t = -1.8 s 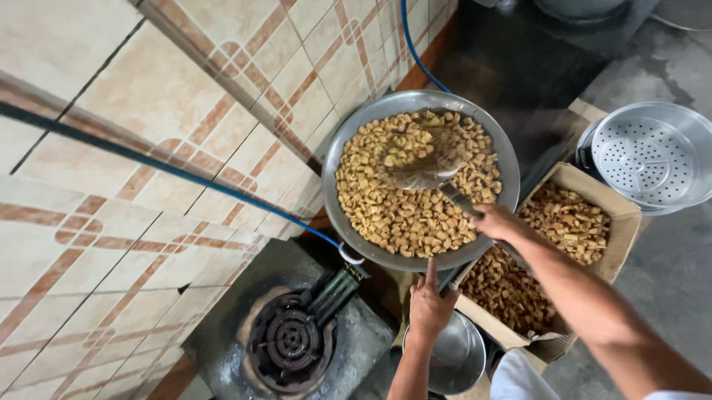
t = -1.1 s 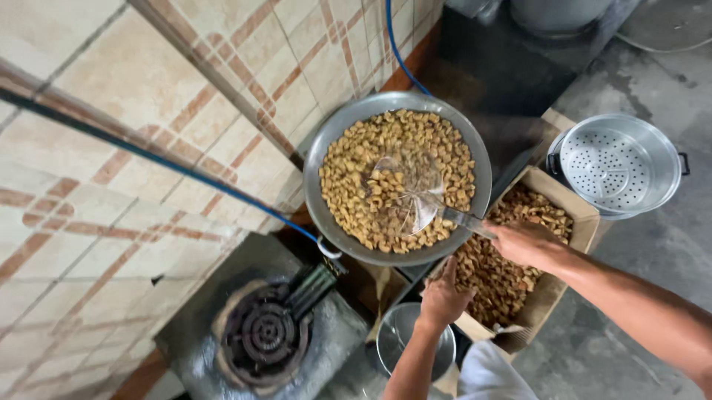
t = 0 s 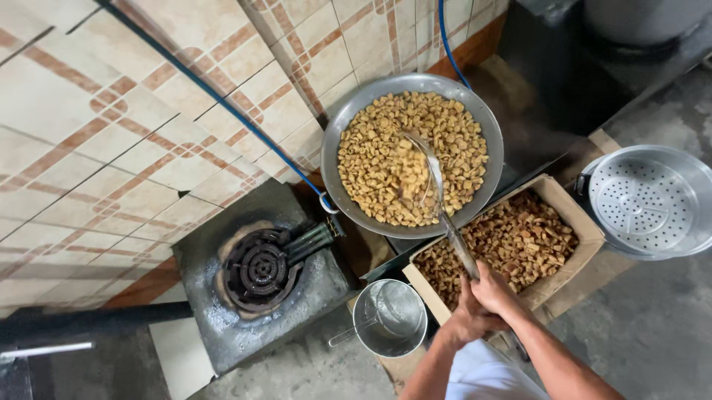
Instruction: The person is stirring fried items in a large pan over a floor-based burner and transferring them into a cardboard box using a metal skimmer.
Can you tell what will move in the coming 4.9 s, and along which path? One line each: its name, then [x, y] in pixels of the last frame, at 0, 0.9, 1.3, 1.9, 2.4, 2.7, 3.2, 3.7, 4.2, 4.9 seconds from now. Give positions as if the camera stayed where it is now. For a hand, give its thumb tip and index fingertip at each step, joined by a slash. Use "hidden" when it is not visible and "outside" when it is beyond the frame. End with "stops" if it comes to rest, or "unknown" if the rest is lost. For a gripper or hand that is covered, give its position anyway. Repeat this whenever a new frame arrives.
long-handled metal wire skimmer: [439, 206] [501, 182] [504, 129] [480, 162] [450, 172] [460, 165] [470, 113] [472, 107] [463, 139] [456, 138]
left hand: [505, 324]/[461, 279] [570, 290]/[520, 268] [588, 219]/[551, 205] [556, 246]/[515, 229] [559, 243]/[511, 234] [565, 215]/[519, 219] [598, 141]/[554, 148] [565, 119]/[536, 128] [600, 152]/[551, 167] [573, 136]/[534, 161]
right hand: [470, 278]/[476, 260] [513, 254]/[520, 241] [528, 203]/[535, 182] [510, 229]/[509, 221] [496, 231]/[499, 230] [508, 219]/[510, 218] [529, 160]/[529, 153] [508, 136]/[505, 130] [532, 169]/[528, 167] [511, 159]/[514, 158]

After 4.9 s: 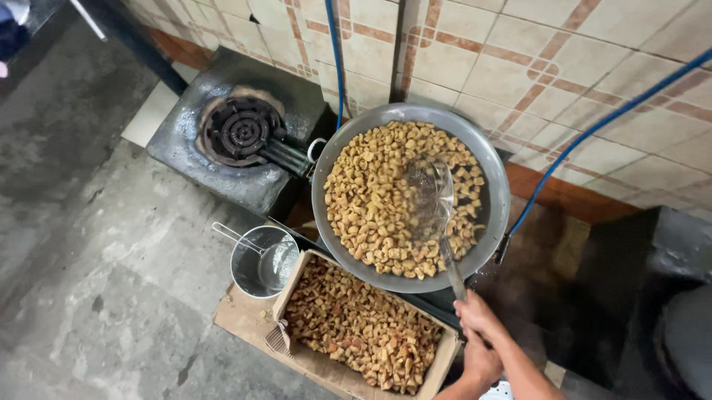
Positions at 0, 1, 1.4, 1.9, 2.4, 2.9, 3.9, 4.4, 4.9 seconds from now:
long-handled metal wire skimmer: [443, 233] [443, 209] [427, 235] [430, 213] [437, 153] [433, 203] [442, 214] [502, 222] [440, 243]
left hand: [506, 345]/[464, 320] [523, 301]/[503, 284] [544, 358]/[496, 327] [523, 301]/[484, 284] [534, 215]/[540, 213] [523, 272]/[538, 267] [482, 335]/[459, 300] [505, 357]/[493, 330] [402, 357]/[403, 324]
right hand: [452, 298]/[456, 299] [483, 272]/[485, 257] [471, 325]/[477, 315] [464, 272]/[468, 265] [491, 210]/[488, 197] [494, 257]/[490, 244] [449, 290]/[451, 283] [476, 304]/[486, 301] [403, 307]/[417, 304]

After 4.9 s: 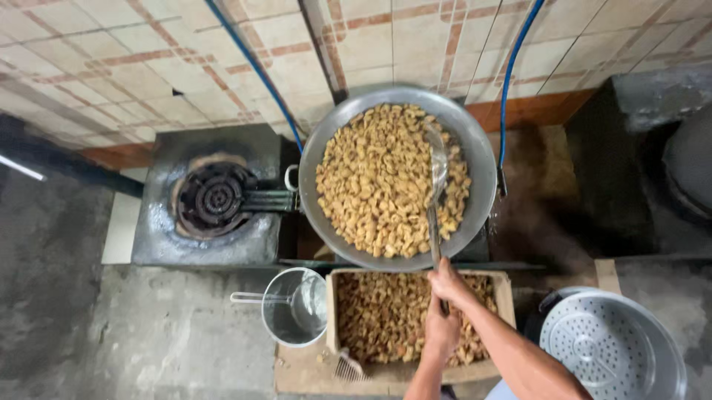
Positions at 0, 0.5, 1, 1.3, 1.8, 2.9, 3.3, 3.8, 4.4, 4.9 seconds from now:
long-handled metal wire skimmer: [434, 198] [399, 204] [437, 206] [462, 204] [425, 226] [422, 231] [441, 247] [372, 248] [363, 247] [395, 267]
left hand: [454, 312]/[440, 284] [434, 338]/[409, 300] [480, 325]/[459, 295] [494, 335]/[477, 304] [407, 345]/[405, 314] [412, 362]/[407, 319] [417, 376]/[419, 347] [302, 350]/[310, 314] [295, 341]/[307, 304] [304, 372]/[324, 340]
right hand: [432, 270]/[443, 261] [402, 281]/[404, 280] [445, 277]/[450, 280] [464, 283]/[476, 276] [400, 293]/[419, 285] [407, 302]/[417, 299] [414, 316]/[433, 311] [331, 299]/[334, 298] [324, 295]/[327, 296] [341, 317]/[351, 323]

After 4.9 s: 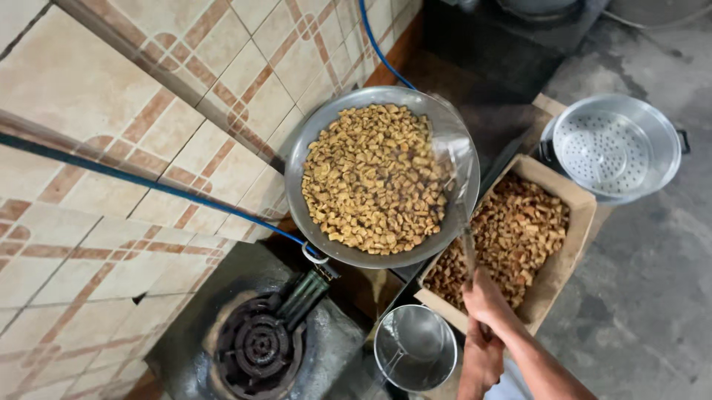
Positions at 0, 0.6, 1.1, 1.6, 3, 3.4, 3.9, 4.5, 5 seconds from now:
long-handled metal wire skimmer: [459, 202] [382, 254] [356, 246] [418, 244] [451, 238] [460, 229] [467, 208] [461, 170] [448, 128]
left hand: [501, 336]/[483, 302] [350, 375]/[345, 340] [340, 392]/[330, 346] [445, 363]/[420, 327] [551, 327]/[493, 302] [570, 300]/[519, 279] [596, 257]/[539, 249] [521, 229]/[517, 228] [476, 200]/[448, 192]
right hand: [466, 282]/[476, 278] [357, 319]/[366, 316] [343, 323]/[348, 325] [413, 311]/[419, 306] [496, 297]/[498, 269] [524, 276]/[519, 251] [544, 248]/[531, 231] [539, 206]/[526, 191] [508, 153]/[504, 144]

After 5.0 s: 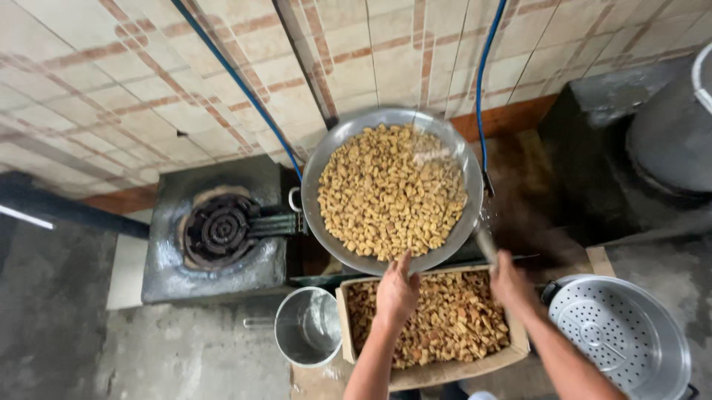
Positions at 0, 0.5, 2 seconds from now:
long-handled metal wire skimmer: [467, 208] [446, 198] [427, 128]
left hand: [416, 274]/[405, 250] [407, 272]/[401, 250] [398, 237]/[390, 218]
right hand: [491, 268]/[497, 258] [469, 245]/[476, 241] [491, 161]/[493, 160]

